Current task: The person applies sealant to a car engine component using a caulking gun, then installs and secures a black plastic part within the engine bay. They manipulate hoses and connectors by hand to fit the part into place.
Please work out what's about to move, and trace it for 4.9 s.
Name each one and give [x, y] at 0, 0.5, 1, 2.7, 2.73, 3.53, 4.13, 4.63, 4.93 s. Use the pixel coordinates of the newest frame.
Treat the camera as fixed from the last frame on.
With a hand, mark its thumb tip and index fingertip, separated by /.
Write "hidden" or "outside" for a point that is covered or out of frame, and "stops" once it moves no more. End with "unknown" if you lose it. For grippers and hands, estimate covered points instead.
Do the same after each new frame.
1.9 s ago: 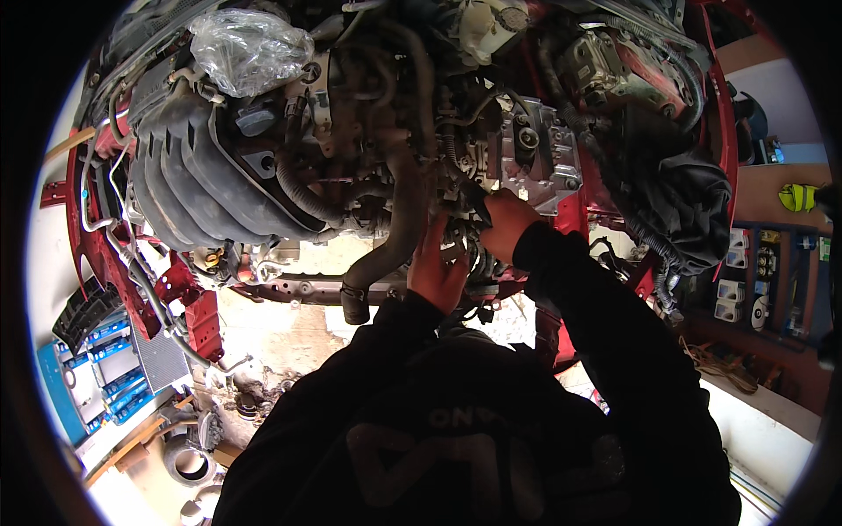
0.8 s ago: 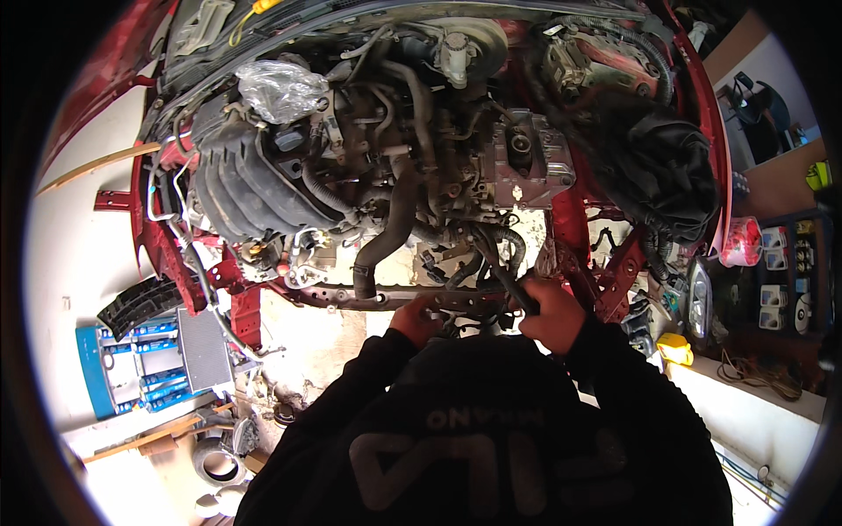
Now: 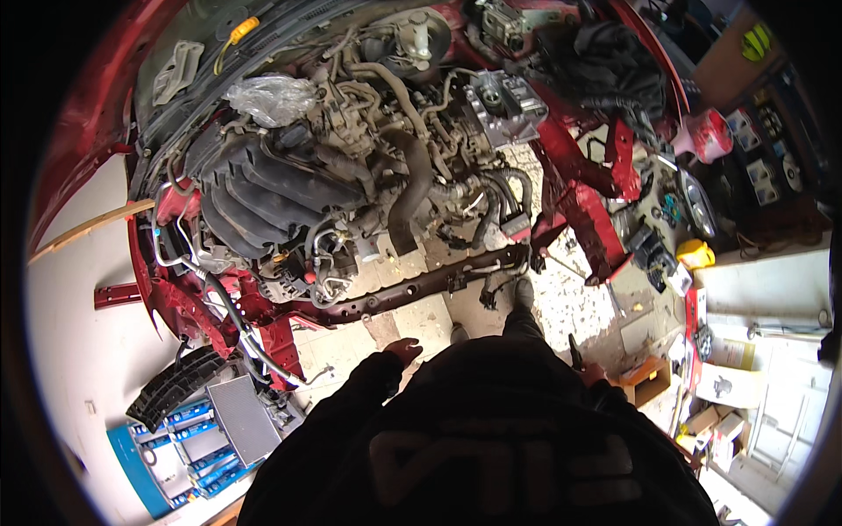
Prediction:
dark-handled pliers: [575, 354] [590, 423] [598, 483] hidden hidden hidden hidden hidden hidden
crumpled clear plastic bag: [271, 99] [271, 99] [271, 99] [271, 99] [271, 99] [271, 99] [288, 102] [289, 112] [285, 114]
left hand: [421, 349]/[416, 345] [424, 365]/[418, 358] [487, 356]/[489, 342] [304, 122]/[296, 109] [307, 124]/[299, 110] [304, 139]/[294, 122] [307, 138]/[287, 107] [304, 140]/[281, 116] [305, 140]/[299, 133]
right hand: [569, 372]/[573, 370] [546, 444]/[549, 448] [581, 491]/[590, 491] [523, 256]/[522, 230] [515, 235]/[512, 210] [353, 103]/[330, 104] [341, 89]/[338, 80] [349, 89]/[353, 91] [362, 35]/[362, 47]

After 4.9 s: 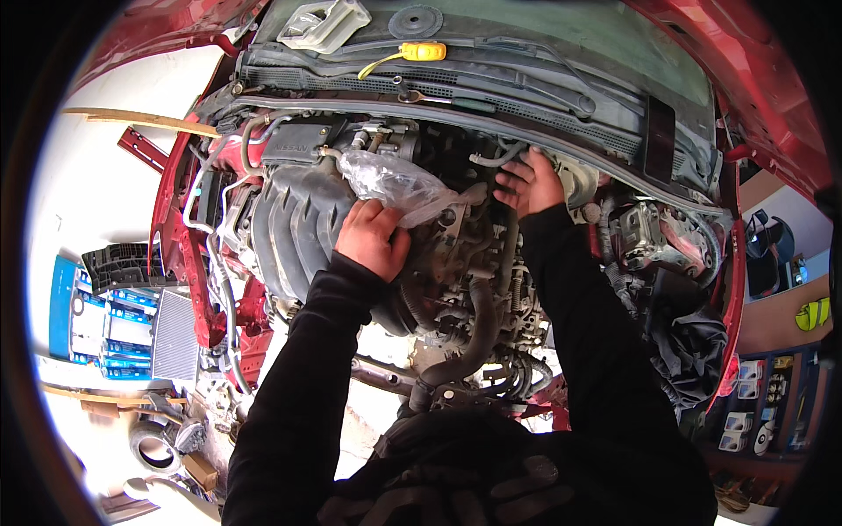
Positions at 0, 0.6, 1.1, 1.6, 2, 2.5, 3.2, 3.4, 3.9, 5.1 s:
crumpled clear plastic bag: [399, 187] [398, 184] [376, 167] stops
short bent gray hose: [500, 159] [481, 141] [506, 167] [497, 139] [490, 134] [486, 129] [499, 134] [491, 131] hidden hidden
left hand: [400, 232]/[398, 218] [401, 230]/[399, 215] [456, 166]/[452, 147] [478, 132]/[478, 128] [485, 138]/[480, 131] [495, 137]/[491, 121] [484, 142]/[482, 127] [477, 136]/[473, 123] [472, 136]/[472, 128] [465, 143]/[451, 121]
right hand: [524, 152]/[514, 158] [478, 156]/[484, 157] [521, 177]/[525, 152] [495, 147]/[511, 143] [494, 141]/[510, 131] [494, 137]/[504, 133] [510, 143]/[516, 135] [504, 137]/[512, 132] [485, 150]/[496, 129] [487, 137]/[497, 137]

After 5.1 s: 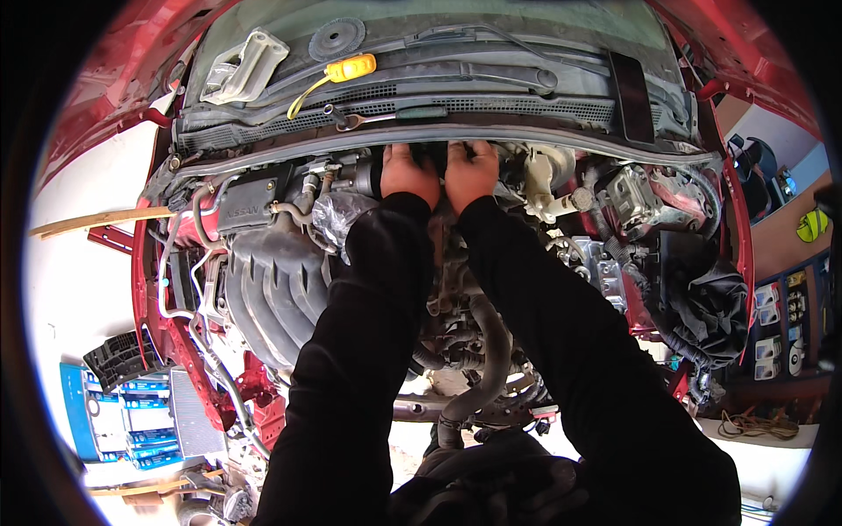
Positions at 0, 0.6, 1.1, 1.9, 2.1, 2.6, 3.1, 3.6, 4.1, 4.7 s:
crumpled clear plastic bag: [339, 214] [339, 214] [339, 214] [400, 236] [400, 222] [475, 241] [453, 215] [461, 203] [470, 260] [448, 247]
long thin dark hose: hidden hidden hidden [466, 167] hidden hidden hidden hidden [485, 177] [480, 200]
left hand: [425, 154]/[404, 136] [412, 154]/[402, 153] [396, 160]/[389, 149] [360, 246]/[373, 215] [351, 209]/[361, 189] [457, 254]/[456, 236] [424, 217]/[434, 202] [424, 203]/[434, 185] [491, 304]/[501, 287] [405, 301]/[420, 276]
right hand: [447, 142]/[458, 139] [461, 160]/[465, 145] [431, 165]/[433, 142] [450, 238]/[435, 210] [452, 204]/[443, 193] [494, 237]/[473, 209] [442, 151]/[434, 159] [473, 135]/[461, 147] [507, 244]/[489, 215] [476, 284]/[478, 258]

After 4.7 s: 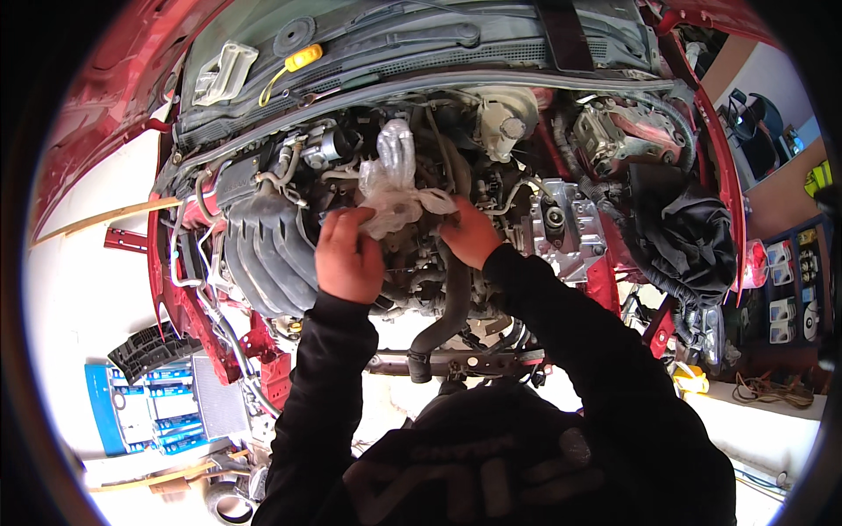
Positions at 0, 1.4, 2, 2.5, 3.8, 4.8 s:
crumpled clear plastic bag: [395, 188] [372, 166] [279, 189] [326, 222] hidden hidden
long thin dark hose: [442, 151] [429, 130] [440, 183] [441, 184] [438, 187] [449, 179]
left hand: [358, 236]/[368, 212] [353, 183]/[353, 163] [294, 216]/[268, 190] [317, 251]/[294, 200] [404, 284]/[406, 262] [418, 263]/[414, 253]
right hand: [442, 227]/[443, 204] [403, 194]/[406, 186] [423, 253]/[417, 244] [423, 269]/[415, 260] [431, 274]/[417, 262] [438, 195]/[441, 197]

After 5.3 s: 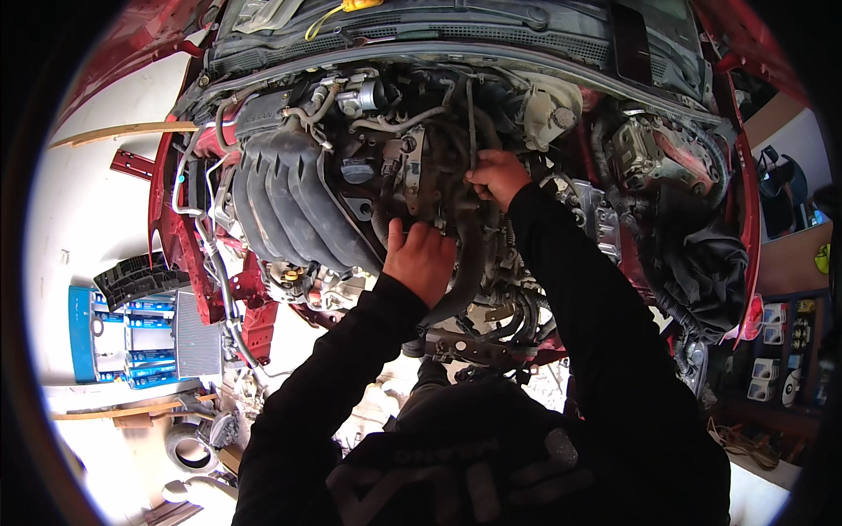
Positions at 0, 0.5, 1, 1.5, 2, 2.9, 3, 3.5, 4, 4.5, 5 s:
long thin dark hose: [474, 158] [460, 158] [481, 149] [479, 117] [474, 96] [485, 160] [486, 166] [477, 161] [476, 162] [472, 174] [482, 176]
left hand: [443, 256]/[439, 251] [441, 259]/[437, 256] [435, 241]/[434, 234] [440, 219]/[438, 208] [439, 223]/[437, 218] [439, 239]/[431, 229] [439, 243]/[430, 232] [440, 240]/[437, 225] [441, 239]/[437, 226] [435, 253]/[422, 246] [434, 247]/[435, 231]
right hand: [466, 173]/[466, 167] [457, 174]/[454, 161] [471, 161]/[478, 176] [474, 124]/[485, 133] [470, 107]/[477, 110] [471, 131]/[481, 139] [472, 135]/[482, 142] [464, 120]/[472, 127] [465, 125]/[473, 126] [460, 133]/[470, 125] [467, 130]/[471, 119]

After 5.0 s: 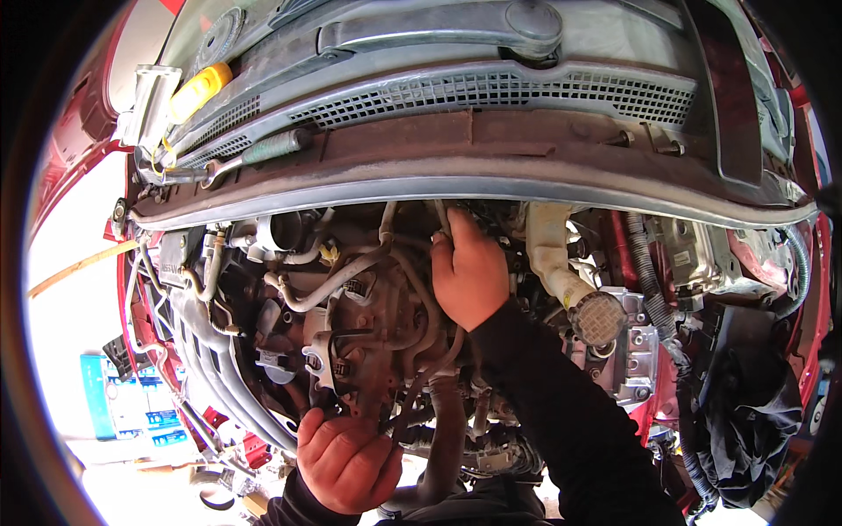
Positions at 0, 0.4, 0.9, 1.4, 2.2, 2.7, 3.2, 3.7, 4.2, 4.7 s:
long thin dark hose: [460, 334] [454, 319] [417, 326] [395, 338] [399, 324] [414, 315] [361, 346] [374, 340] [404, 313] [409, 310]
left hand: [390, 453]/[384, 448] [391, 437]/[393, 426] [398, 449]/[402, 426] [397, 458]/[399, 445] [385, 455]/[385, 449] [377, 445]/[373, 446] [326, 456]/[304, 468] [323, 444]/[287, 460] [355, 454]/[323, 473] [366, 459]/[338, 469]
right hand: [440, 240]/[447, 218] [434, 226]/[442, 203] [447, 228]/[448, 209] [473, 207]/[461, 192] [476, 152]/[459, 149] [477, 188]/[469, 167] [434, 184]/[433, 156] [429, 156]/[426, 142] [416, 134]/[400, 136] [397, 145]/[390, 147]

